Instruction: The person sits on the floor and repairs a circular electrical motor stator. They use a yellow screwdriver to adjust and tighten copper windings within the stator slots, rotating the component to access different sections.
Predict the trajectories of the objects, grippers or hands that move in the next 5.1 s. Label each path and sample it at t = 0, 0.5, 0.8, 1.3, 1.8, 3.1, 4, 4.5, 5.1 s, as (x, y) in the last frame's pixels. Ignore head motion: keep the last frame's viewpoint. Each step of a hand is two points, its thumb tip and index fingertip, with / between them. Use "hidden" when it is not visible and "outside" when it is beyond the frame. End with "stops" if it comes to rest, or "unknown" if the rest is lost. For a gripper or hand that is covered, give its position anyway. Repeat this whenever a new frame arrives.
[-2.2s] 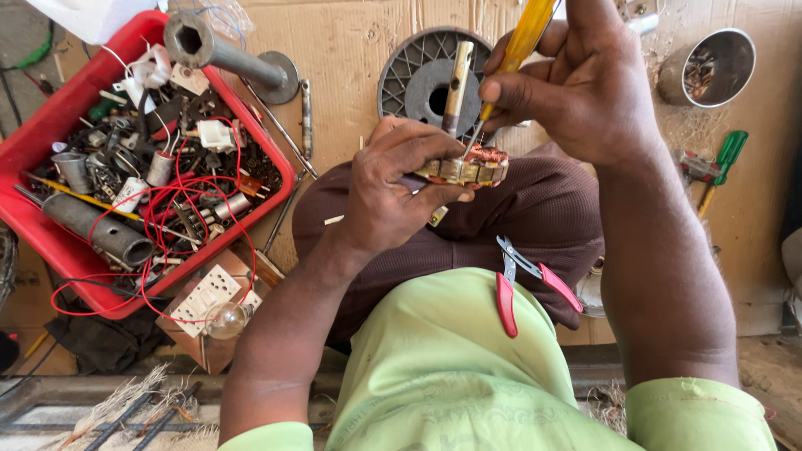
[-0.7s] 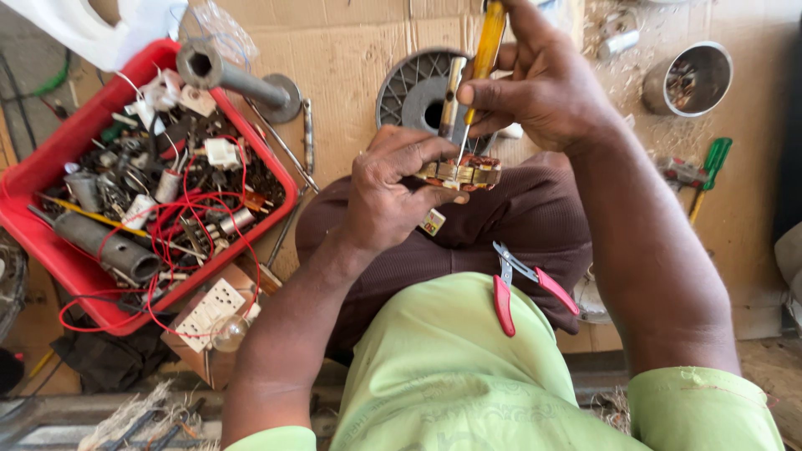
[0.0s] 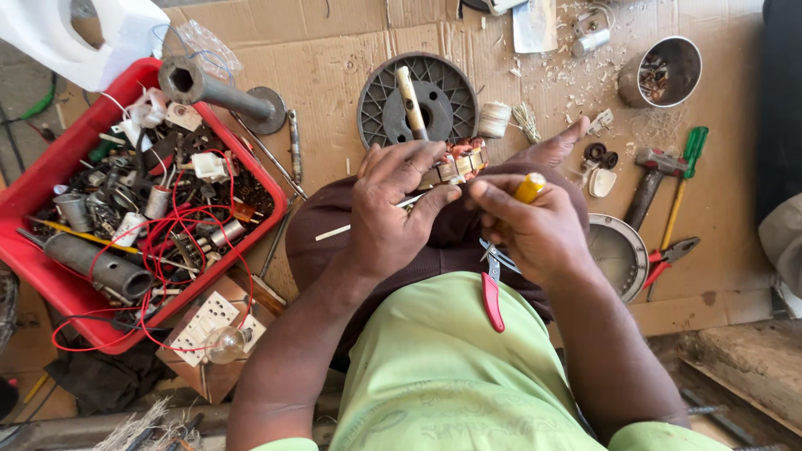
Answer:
copper-wound motor stator: (449, 165) (445, 158) (440, 155) (435, 159) (442, 157) (447, 158) (444, 148) stops
yellow screwdriver: (526, 192) (488, 210) (515, 184) (522, 166) (508, 217) (484, 213) (473, 198) stops
left hand: (457, 193)/(441, 145) (445, 178)/(436, 145) (441, 173)/(435, 138) (447, 173)/(441, 137) (451, 173)/(442, 137) (457, 174)/(448, 136) (450, 159)/(438, 128) stops
right hand: (483, 188)/(475, 186) (464, 172)/(456, 174) (507, 181)/(508, 153) (495, 176)/(525, 155) (467, 211)/(483, 199) (471, 157)/(469, 165) (465, 140)/(470, 139) (469, 139)/(476, 143) (471, 144)/(479, 146)

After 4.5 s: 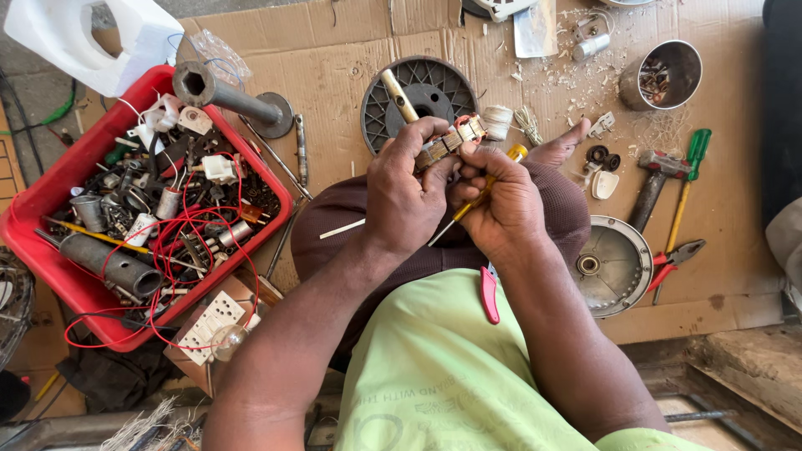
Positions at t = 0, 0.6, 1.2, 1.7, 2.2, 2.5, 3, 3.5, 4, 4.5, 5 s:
copper-wound motor stator: (445, 144) (444, 144) (444, 147) (444, 149) (440, 145) (442, 149) (437, 142) (437, 150) (420, 129) (408, 127) (400, 120)
yellow screwdriver: (480, 194) (477, 196) (479, 200) (479, 206) (482, 201) (482, 204) (497, 202) (477, 203) (527, 197) (597, 222) (541, 354)
small white insulation paper piece: hidden hidden (461, 155) (460, 158) (456, 153) (456, 160) (453, 151) (452, 161) (502, 157) (533, 239) hidden
left hand: (451, 156)/(441, 123) (450, 154)/(440, 124) (450, 158)/(439, 128) (452, 161)/(441, 132) (445, 160)/(433, 128) (446, 163)/(436, 133) (441, 158)/(430, 126) (441, 163)/(431, 133) (420, 147)/(408, 117) (403, 128)/(400, 89) (390, 116)/(392, 83)
right hand: (466, 135)/(472, 139) (468, 141)/(476, 143) (467, 149)/(477, 156) (467, 156)/(475, 164) (468, 141)/(467, 146) (464, 148)/(468, 148) (489, 145)/(480, 150) (457, 150)/(459, 153) (514, 156)/(514, 162) (542, 225)/(554, 214) (531, 235)/(533, 219)

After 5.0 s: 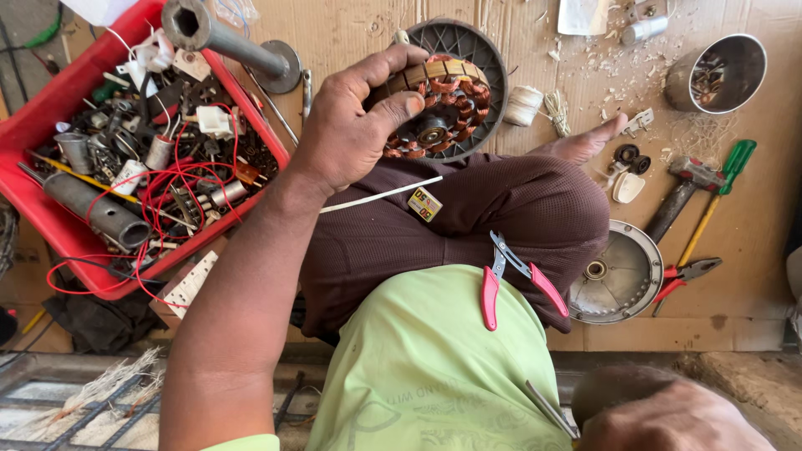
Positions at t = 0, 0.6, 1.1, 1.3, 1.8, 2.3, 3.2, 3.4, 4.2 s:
copper-wound motor stator: (430, 106) (436, 144) (430, 169) stops
yellow screwdriver: (551, 411) (605, 204) (577, 232) (550, 251) (519, 247) (519, 240) (520, 224) (517, 218) (499, 219)
left hand: (419, 100)/(426, 61) (415, 167)/(424, 127) (413, 208)/(417, 169) (410, 211)/(415, 176) (405, 211)/(407, 176) (406, 212)/(408, 177) (402, 217)/(403, 181) (393, 206)/(398, 176) (395, 208)/(398, 176)
right hand: (561, 272)/(568, 257) (631, 204)/(636, 175) (579, 246)/(628, 215) (542, 269)/(588, 233) (492, 276)/(530, 241) (499, 259)/(526, 231) (501, 246)/(539, 213) (494, 236)/(532, 204) (466, 231)/(490, 212)

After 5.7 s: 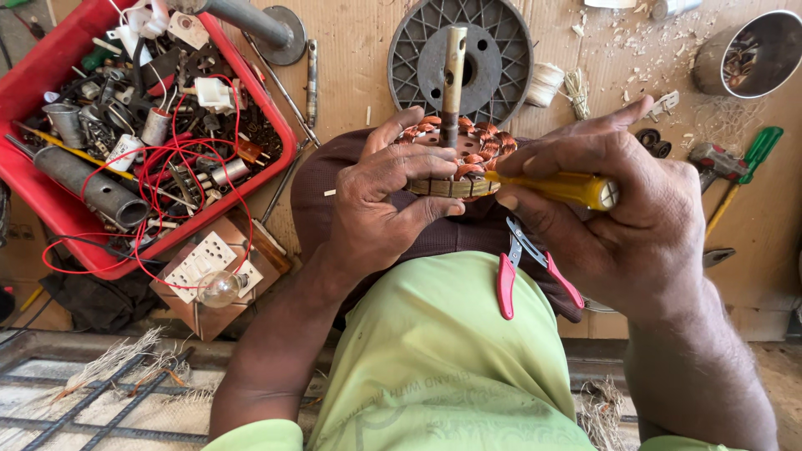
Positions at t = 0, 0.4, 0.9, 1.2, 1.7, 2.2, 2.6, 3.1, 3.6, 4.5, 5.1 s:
copper-wound motor stator: (451, 160) (453, 159) (452, 163) (445, 174) (450, 172) (452, 161) (454, 143) (453, 116) (460, 91) (470, 92) (491, 206)
yellow screwdriver: (549, 185) (549, 171) (682, 158) (644, 175) (513, 237) (518, 167) (526, 133) (526, 99) (556, 83) (642, 112) outside
left hand: (462, 209)/(451, 173) (463, 215)/(453, 178) (453, 192)/(446, 151) (438, 219)/(431, 176) (450, 214)/(427, 149) (460, 182)/(448, 131) (462, 159)/(450, 113) (462, 140)/(451, 81) (452, 119)/(446, 57) (495, 84)/(473, 27) (455, 135)/(482, 123)
right hand: (513, 188)/(539, 163) (506, 179)/(535, 152) (686, 155)/(708, 130) (608, 175)/(617, 157) (469, 245)/(476, 209) (483, 192)/(489, 146) (485, 175)/(484, 125) (491, 154)/(485, 102) (496, 112)/(515, 58) (661, 107)/(662, 82) (736, 258)/(800, 223)

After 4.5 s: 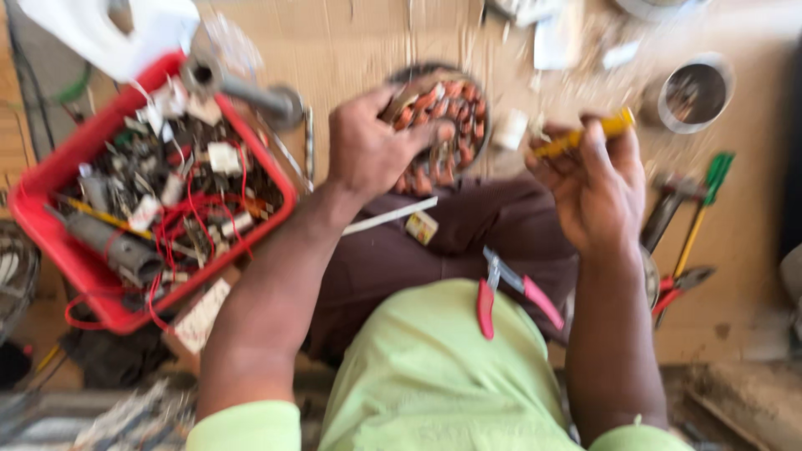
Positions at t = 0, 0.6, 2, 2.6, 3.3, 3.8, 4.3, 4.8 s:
copper-wound motor stator: (432, 132) (450, 213) (434, 237) (426, 284) (432, 280) (437, 285) (441, 275) (446, 268)
yellow screwdriver: (579, 137) (658, 214) (514, 227) (503, 268) (513, 273) (520, 278) (517, 213) (515, 199)
left hand: (451, 124)/(429, 83) (410, 156)/(436, 149) (412, 191)/(431, 177) (420, 253)/(428, 228) (429, 250)/(438, 230) (443, 260)/(439, 245) (438, 248)/(439, 228) (446, 242)/(436, 236)
right hand: (592, 131)/(591, 112) (614, 215)/(646, 182) (469, 225)/(484, 205) (448, 254)/(458, 236) (455, 256)/(472, 246) (461, 261)/(473, 247) (467, 229)/(476, 212) (469, 221)/(474, 201)

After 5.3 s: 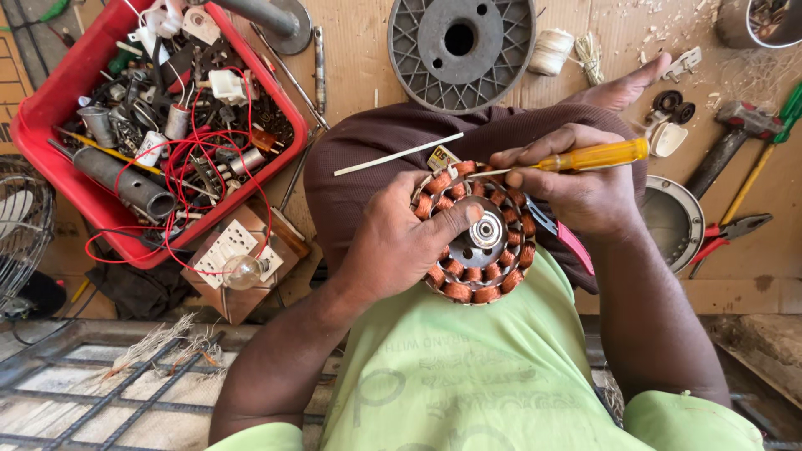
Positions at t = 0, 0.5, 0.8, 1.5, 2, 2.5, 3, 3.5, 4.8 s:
copper-wound motor stator: (474, 233) (477, 230) (476, 229) (477, 230) (479, 232) (480, 234) (489, 240) (426, 234) (434, 245)
yellow screwdriver: (566, 160) (562, 165) (561, 166) (561, 168) (569, 173) (571, 175) (589, 180) (516, 186) (760, 204)
left hand: (476, 209)/(449, 187) (485, 205)/(460, 172) (484, 206)/(458, 173) (484, 211)/(456, 170) (486, 217)/(459, 172) (486, 220)/(460, 174) (487, 225)/(472, 179) (436, 222)/(424, 192) (425, 229)/(411, 197)
right hand: (523, 176)/(531, 160) (521, 177)/(534, 161) (523, 184)/(537, 164) (526, 185)/(537, 167) (526, 196)/(539, 176) (526, 197)/(539, 179) (531, 201)/(544, 188) (486, 208)/(492, 186) (725, 164)/(640, 151)

